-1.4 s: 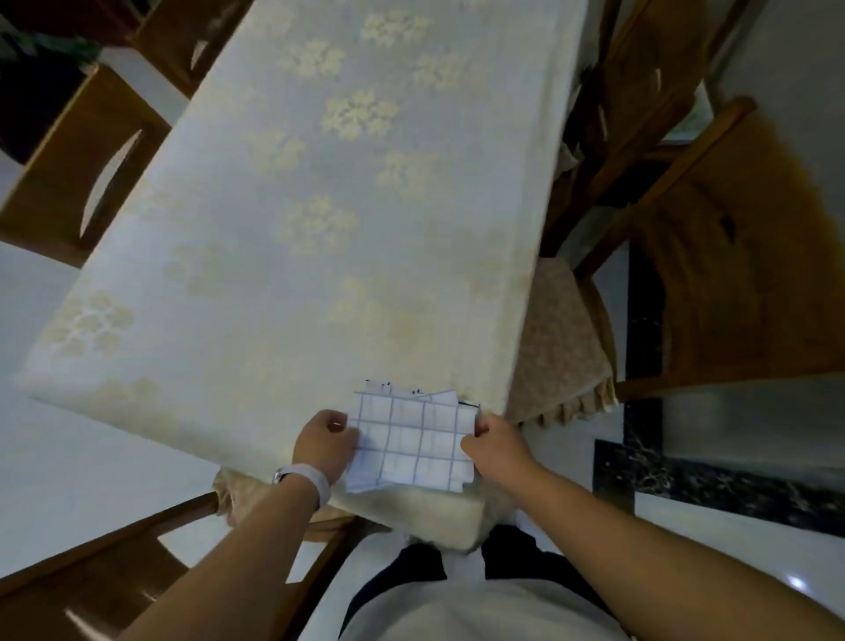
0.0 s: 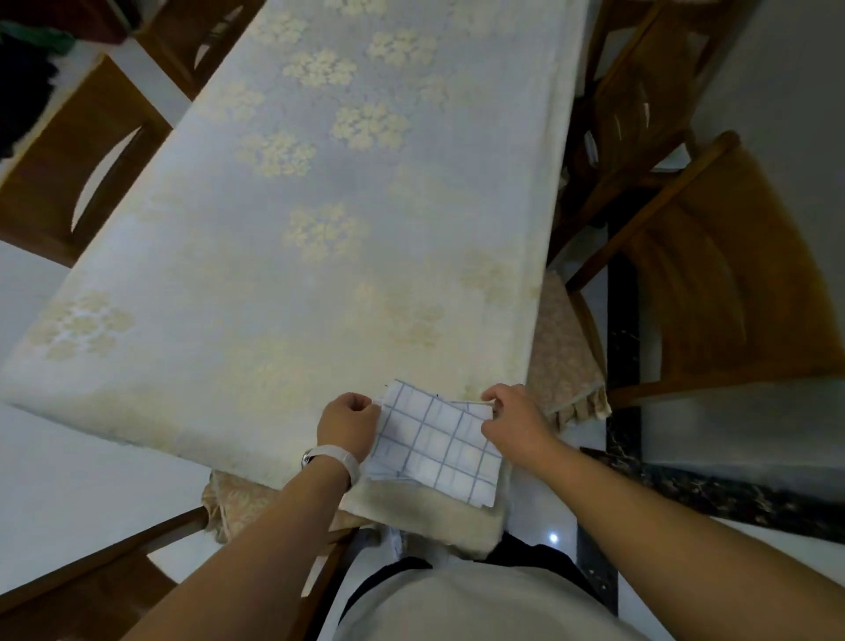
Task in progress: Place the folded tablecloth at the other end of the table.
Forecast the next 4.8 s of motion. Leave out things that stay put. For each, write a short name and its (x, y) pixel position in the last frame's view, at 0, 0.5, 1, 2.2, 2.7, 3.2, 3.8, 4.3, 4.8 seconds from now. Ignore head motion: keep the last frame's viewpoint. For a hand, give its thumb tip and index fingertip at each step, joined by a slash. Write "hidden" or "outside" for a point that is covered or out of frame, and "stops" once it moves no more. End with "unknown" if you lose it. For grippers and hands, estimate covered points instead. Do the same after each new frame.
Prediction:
left hand: (371, 407)/(374, 415) (380, 395)/(381, 397) (380, 397)/(375, 394) (389, 430)/(384, 423) (388, 426)/(389, 427) (398, 454)/(380, 404) (417, 492)/(449, 459) (426, 500)/(453, 459) (434, 490)/(461, 446)
right hand: (488, 421)/(484, 400) (495, 444)/(497, 438) (484, 413)/(480, 404) (478, 461)/(479, 451) (485, 451)/(487, 426) (488, 430)/(505, 402) (454, 419)/(451, 405) (478, 412)/(476, 410) (449, 419)/(441, 390)

